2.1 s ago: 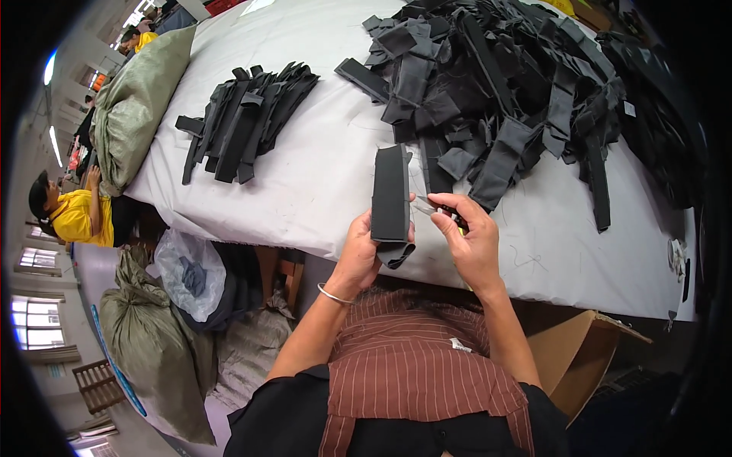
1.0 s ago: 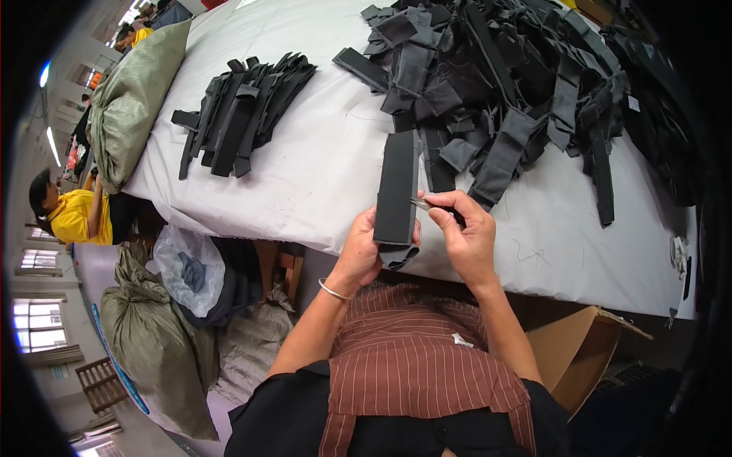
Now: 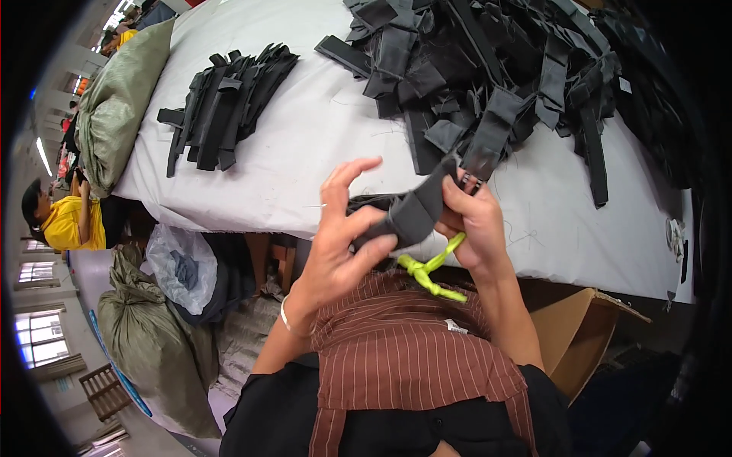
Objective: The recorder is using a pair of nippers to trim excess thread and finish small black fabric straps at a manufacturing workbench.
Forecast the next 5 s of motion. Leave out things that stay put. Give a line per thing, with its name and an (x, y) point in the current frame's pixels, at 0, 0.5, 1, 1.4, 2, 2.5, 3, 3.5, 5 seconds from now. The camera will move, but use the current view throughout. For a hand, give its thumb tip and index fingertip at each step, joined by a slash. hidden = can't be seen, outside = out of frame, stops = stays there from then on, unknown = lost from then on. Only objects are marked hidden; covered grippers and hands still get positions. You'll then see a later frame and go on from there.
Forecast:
black fabric strap: (412, 213) (397, 202) (399, 206) (402, 216) (404, 220) (405, 222) (397, 216) (416, 198) (401, 183)
thread nippers with neon yellow cord: (468, 183) (453, 200) (426, 213) (423, 207) (424, 211) (424, 209) (431, 198) (440, 203) (434, 183)
left hand: (393, 247)/(389, 230) (387, 206)/(389, 199) (394, 209)/(395, 203) (400, 218)/(401, 208) (402, 222)/(402, 212) (404, 224)/(405, 212) (399, 223)/(402, 209) (405, 213)/(404, 203) (390, 225)/(394, 216)
right hand: (438, 178)/(455, 196) (437, 204)/(445, 180) (426, 219)/(430, 205) (423, 211)/(425, 198) (424, 216)/(429, 203) (425, 214)/(429, 203) (424, 204)/(419, 188) (439, 201)/(439, 195) (418, 183)/(423, 184)

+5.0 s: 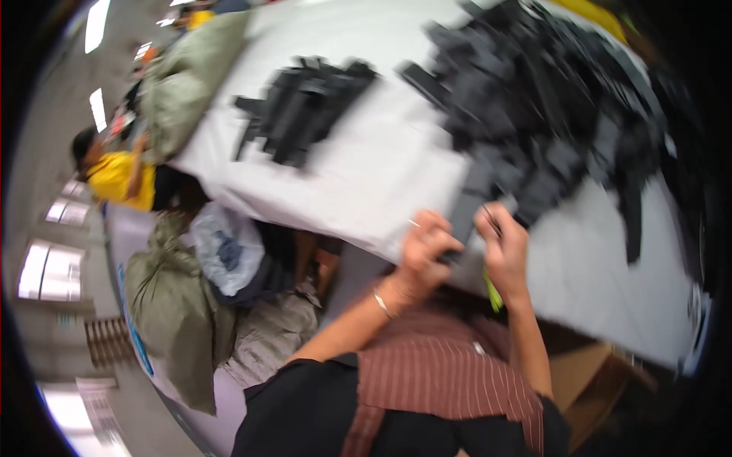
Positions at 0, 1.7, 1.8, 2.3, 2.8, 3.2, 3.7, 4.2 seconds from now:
black fabric strap: (464, 217) (457, 208) (457, 208) (457, 208) (457, 209) (459, 210) (460, 212) (440, 207)
thread nippers with neon yellow cord: (493, 223) (485, 241) (482, 242) (484, 241) (484, 243) (476, 243) (473, 234) (458, 250)
right hand: (479, 220)/(483, 221) (479, 244)/(488, 239) (477, 245)/(485, 241) (477, 244)/(485, 237) (478, 247)/(487, 242) (471, 245)/(480, 241) (468, 237)/(478, 233) (450, 260)/(451, 232)

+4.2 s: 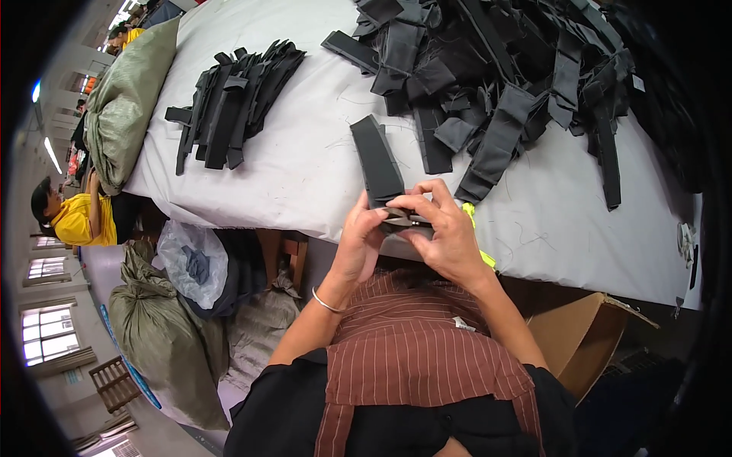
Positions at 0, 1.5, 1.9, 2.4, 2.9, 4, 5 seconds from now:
black fabric strap: (381, 177) (405, 181) (400, 175) (404, 176) (405, 180) (402, 237) (403, 241)
thread nippers with neon yellow cord: (409, 219) (449, 203) (439, 227) (442, 227) (445, 228) (462, 194) (443, 186)
left hand: (378, 204)/(379, 180) (417, 207)/(417, 189) (406, 201)/(406, 187) (409, 204)/(409, 189) (409, 202)/(410, 187) (401, 196)/(416, 191) (409, 191)/(416, 192)
right hand: (404, 232)/(398, 202) (423, 208)/(430, 194) (431, 233)/(442, 219) (434, 230)/(446, 222) (441, 231)/(434, 217) (446, 202)/(455, 183) (435, 192)/(438, 181)

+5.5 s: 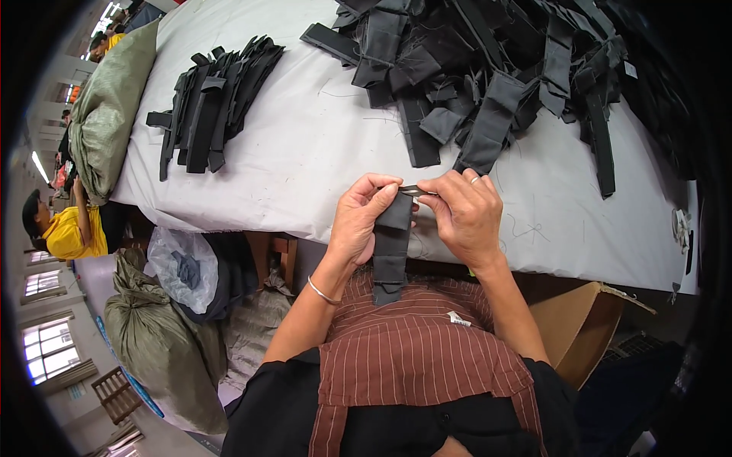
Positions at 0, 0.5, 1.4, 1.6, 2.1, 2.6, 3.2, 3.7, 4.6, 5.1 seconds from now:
black fabric strap: (391, 240) (390, 242) (389, 249) (396, 239) (382, 202) (389, 171) (371, 188) (372, 190) (358, 174) (354, 181)
thread nippers with neon yellow cord: (426, 192) (422, 192) (417, 230) (454, 198) (460, 185) (448, 200) (419, 221) (429, 214) (456, 193) (422, 205)
left hand: (390, 185)/(398, 182) (385, 186)/(397, 182) (392, 215)/(408, 198) (398, 232)/(414, 212) (373, 228)/(372, 170) (365, 182)/(357, 157) (327, 169)/(342, 164) (335, 171)/(353, 171) (359, 186)/(349, 159) (370, 204)/(354, 171)
right hand: (425, 197)/(427, 188) (423, 199)/(427, 190) (410, 228)/(403, 192) (442, 195)/(426, 182) (427, 188)/(417, 160) (415, 201)/(416, 200) (413, 218)/(409, 205) (420, 216)/(416, 203) (436, 204)/(444, 175) (419, 207)/(419, 195)

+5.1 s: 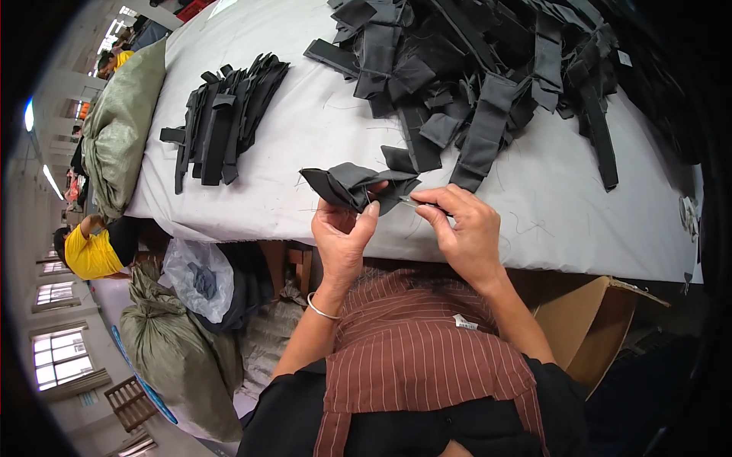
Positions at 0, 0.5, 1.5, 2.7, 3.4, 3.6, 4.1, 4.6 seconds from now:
black fabric strap: (359, 185) (362, 187) (368, 189) (394, 212) (398, 223) (399, 228) (400, 235) (392, 231)
thread nippers with neon yellow cord: (426, 206) (425, 205) (407, 201) (424, 189) (418, 193) (410, 197) (421, 180) (425, 180)
left hand: (375, 206)/(359, 176) (377, 206)/(362, 179) (389, 221)/(366, 194) (398, 213)/(372, 170) (399, 209)/(382, 172) (402, 213)/(388, 173) (403, 222)/(395, 177) (394, 223)/(395, 195)
right hand: (422, 207)/(421, 196) (422, 207)/(420, 197) (404, 200)/(405, 197) (428, 196)/(425, 179) (422, 199)/(422, 188) (413, 201)/(413, 190) (427, 185)/(427, 173) (438, 190)/(405, 176)

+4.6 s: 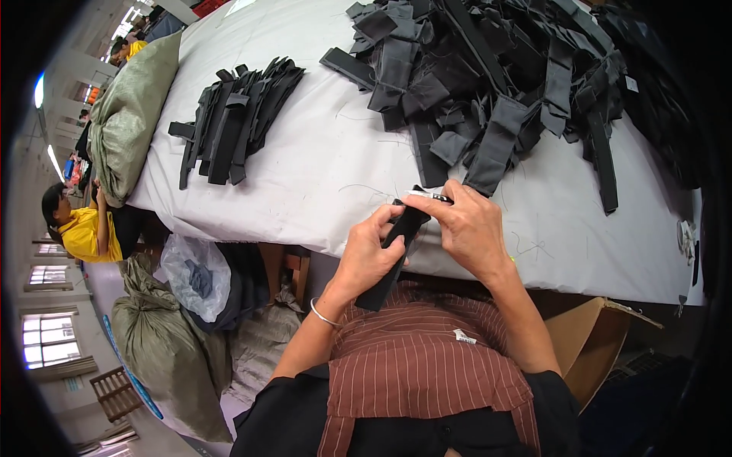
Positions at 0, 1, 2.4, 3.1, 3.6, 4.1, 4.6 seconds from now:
black fabric strap: (396, 246) (383, 227) (390, 236) (399, 238) (400, 239) (402, 232) (418, 222)
thread nippers with neon yellow cord: (432, 198) (424, 235) (434, 222) (413, 229) (412, 227) (449, 206) (477, 209)
left hand: (398, 238)/(401, 210) (377, 222)/(391, 222) (401, 240)/(392, 198) (402, 248)/(407, 199) (403, 251)/(408, 202) (400, 258)/(409, 210) (408, 233)/(406, 202)
right hand: (444, 208)/(413, 192) (413, 239)/(409, 228) (430, 221)/(431, 215) (416, 228)/(415, 219) (416, 228)/(416, 220) (425, 209)/(431, 197) (443, 211)/(449, 214)

